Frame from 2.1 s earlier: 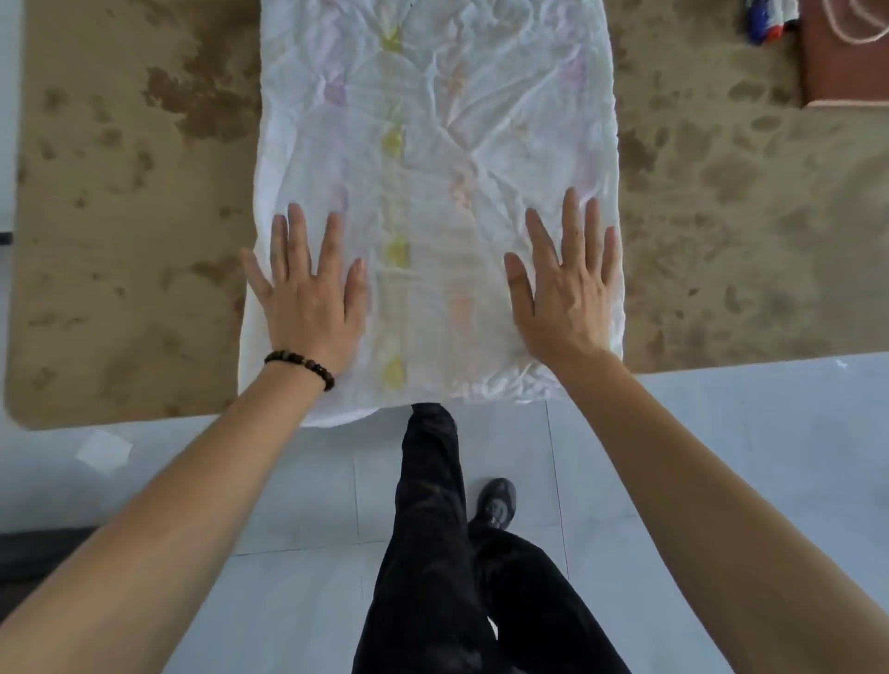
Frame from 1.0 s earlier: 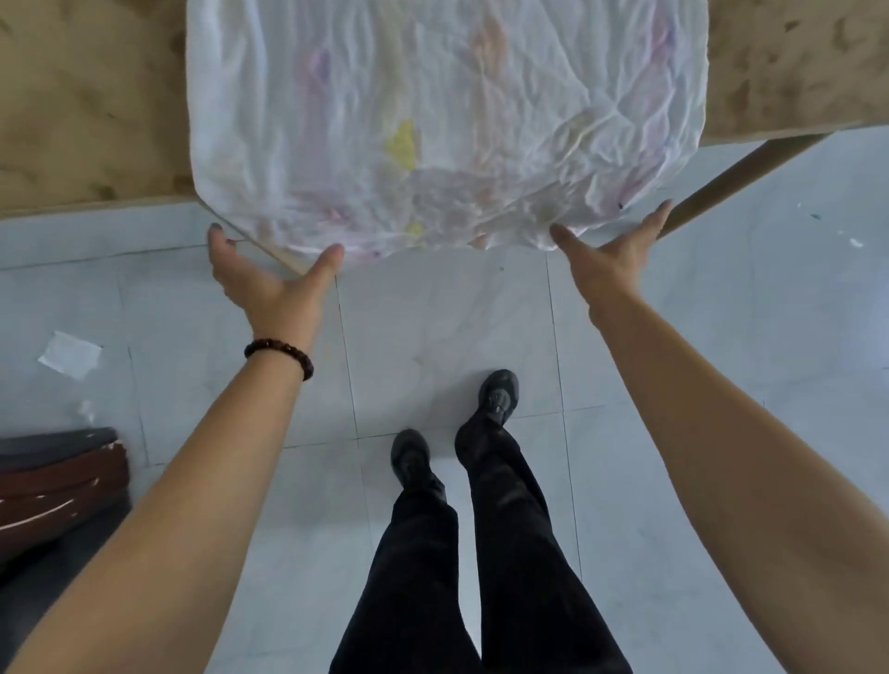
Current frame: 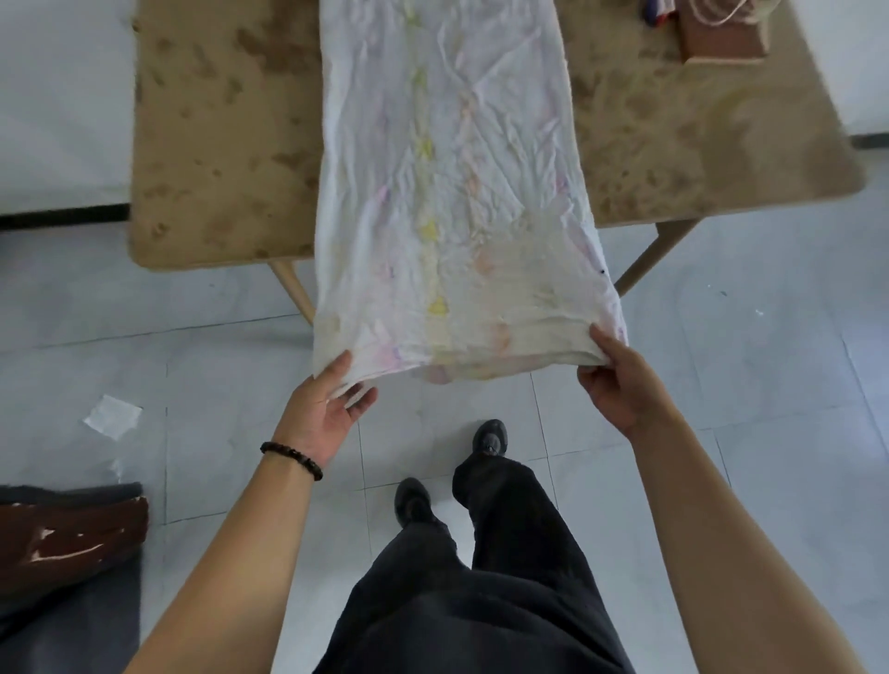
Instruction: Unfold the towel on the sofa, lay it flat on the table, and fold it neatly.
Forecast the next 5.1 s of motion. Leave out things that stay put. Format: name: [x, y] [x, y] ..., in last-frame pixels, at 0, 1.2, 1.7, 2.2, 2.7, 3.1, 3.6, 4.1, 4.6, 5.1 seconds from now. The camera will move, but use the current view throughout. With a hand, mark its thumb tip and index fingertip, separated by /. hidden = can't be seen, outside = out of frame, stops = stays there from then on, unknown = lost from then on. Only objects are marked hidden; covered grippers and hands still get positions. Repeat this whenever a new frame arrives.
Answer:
white towel with pastel spots: [451, 181] [442, 139] [446, 142] [447, 112] [446, 85] [446, 85] [446, 85] [446, 85] [443, 84] [450, 145]
left hand: [353, 357]/[360, 350] [362, 40]/[351, 46] [383, 84]/[377, 85] [357, 46]/[330, 60] [382, 108]/[357, 82] [352, 136]/[326, 118] [394, 94]/[370, 64] [395, 188]/[373, 146] [327, 178]/[366, 157] [316, 262]/[344, 236]
right hand: [588, 329]/[582, 325] [546, 46]/[551, 64] [487, 82]/[491, 82] [538, 66]/[566, 69] [484, 90]/[507, 53] [496, 123]/[528, 90] [498, 94]/[524, 63] [497, 169]/[528, 128] [548, 174]/[534, 142] [578, 245]/[568, 241]

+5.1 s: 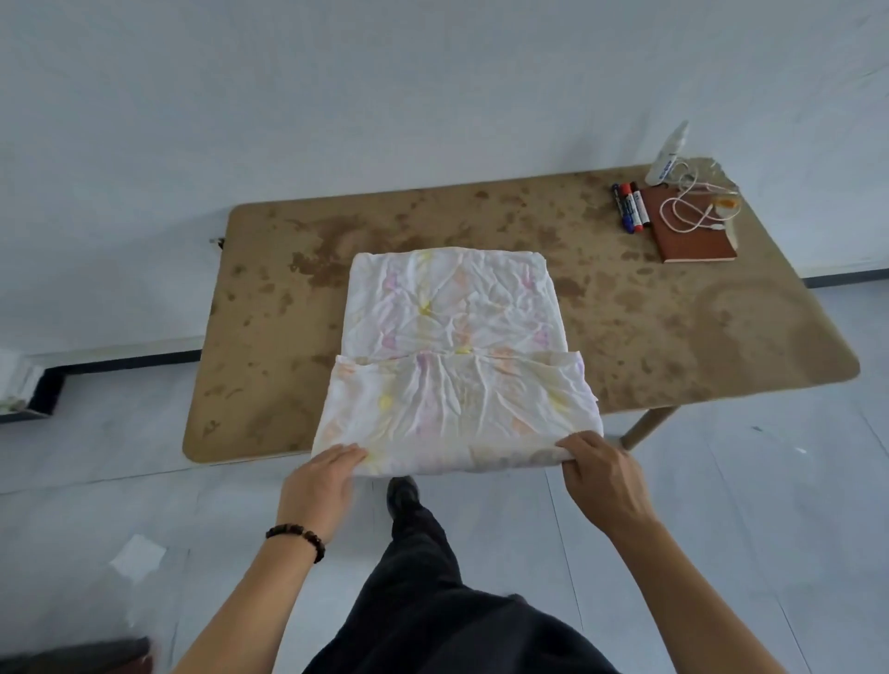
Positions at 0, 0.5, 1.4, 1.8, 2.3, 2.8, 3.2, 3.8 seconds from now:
white towel with pastel spots: [457, 361] [462, 362] [447, 320] stops
left hand: [337, 478]/[363, 452] [332, 380]/[346, 370] [412, 311]/[396, 287] [410, 337]/[390, 313] [414, 338]/[391, 308] [400, 293]/[380, 272] [486, 311]/[477, 302] [556, 379]/[553, 368]
right hand: [572, 461]/[563, 456] [589, 362]/[601, 374] [460, 304]/[470, 280] [458, 300]/[475, 276] [483, 330]/[501, 298] [489, 290]/[514, 266] [554, 270]/[558, 277] [530, 276]/[538, 289]

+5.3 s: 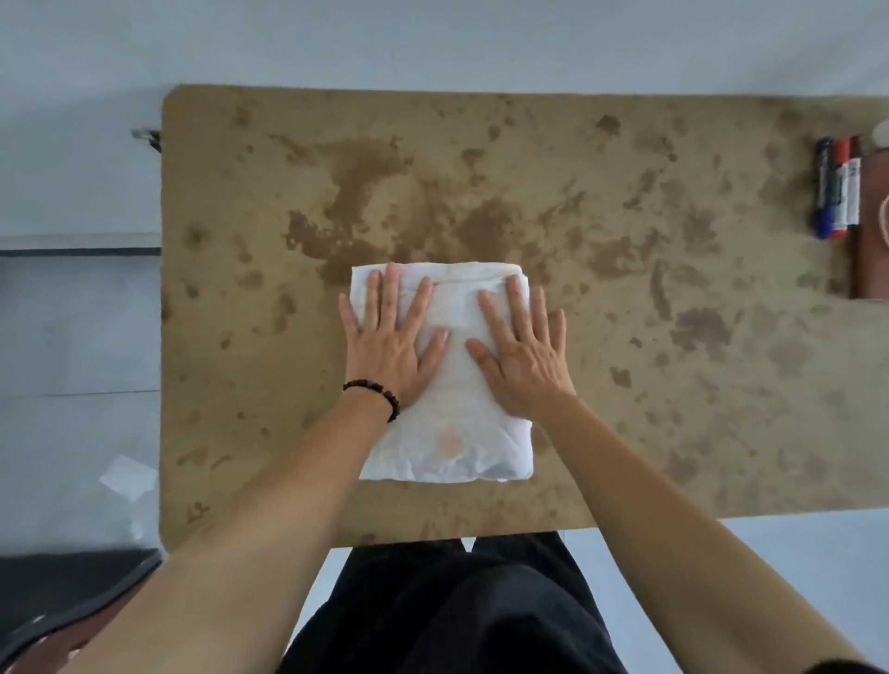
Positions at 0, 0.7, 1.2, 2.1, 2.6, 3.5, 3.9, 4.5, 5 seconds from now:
white towel with pastel spots: [442, 372] [442, 372] [442, 372] [448, 406] outside outside outside outside outside
left hand: [441, 328]/[420, 279] [478, 429]/[394, 372] [471, 415]/[398, 361] [402, 385]/[388, 377] outside unknown
right hand: [473, 341]/[487, 291] [402, 327]/[400, 269] [401, 263]/[428, 224] [513, 394]/[514, 367] outside unknown

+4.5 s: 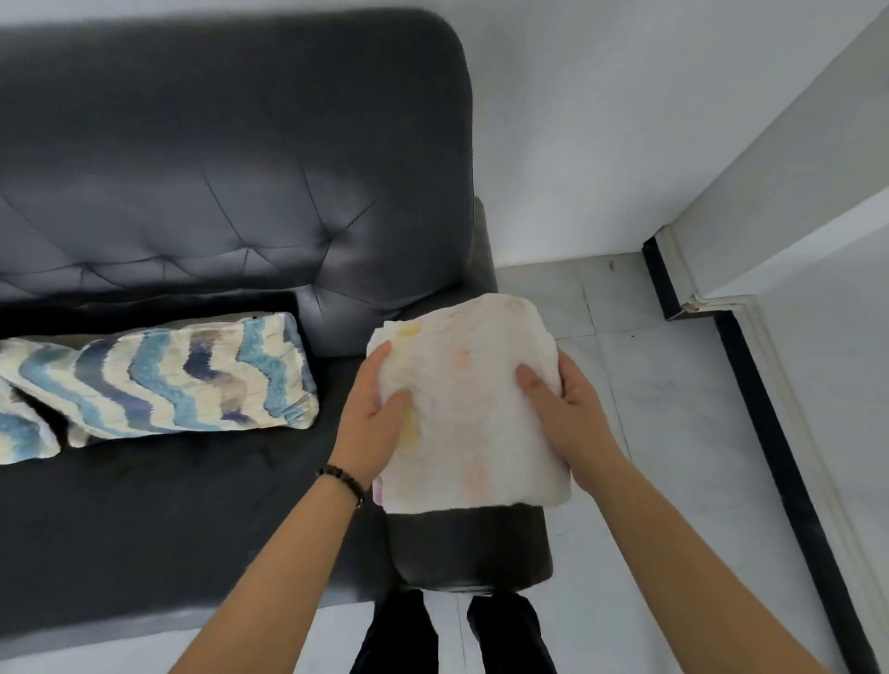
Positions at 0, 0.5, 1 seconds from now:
white towel with pastel spots: [468, 407] [457, 341] [461, 345]
left hand: [403, 391]/[390, 341] [423, 363]/[384, 343] [443, 399]/[420, 374]
right hand: [523, 359]/[537, 338] [497, 366]/[528, 342] [507, 385]/[514, 359]

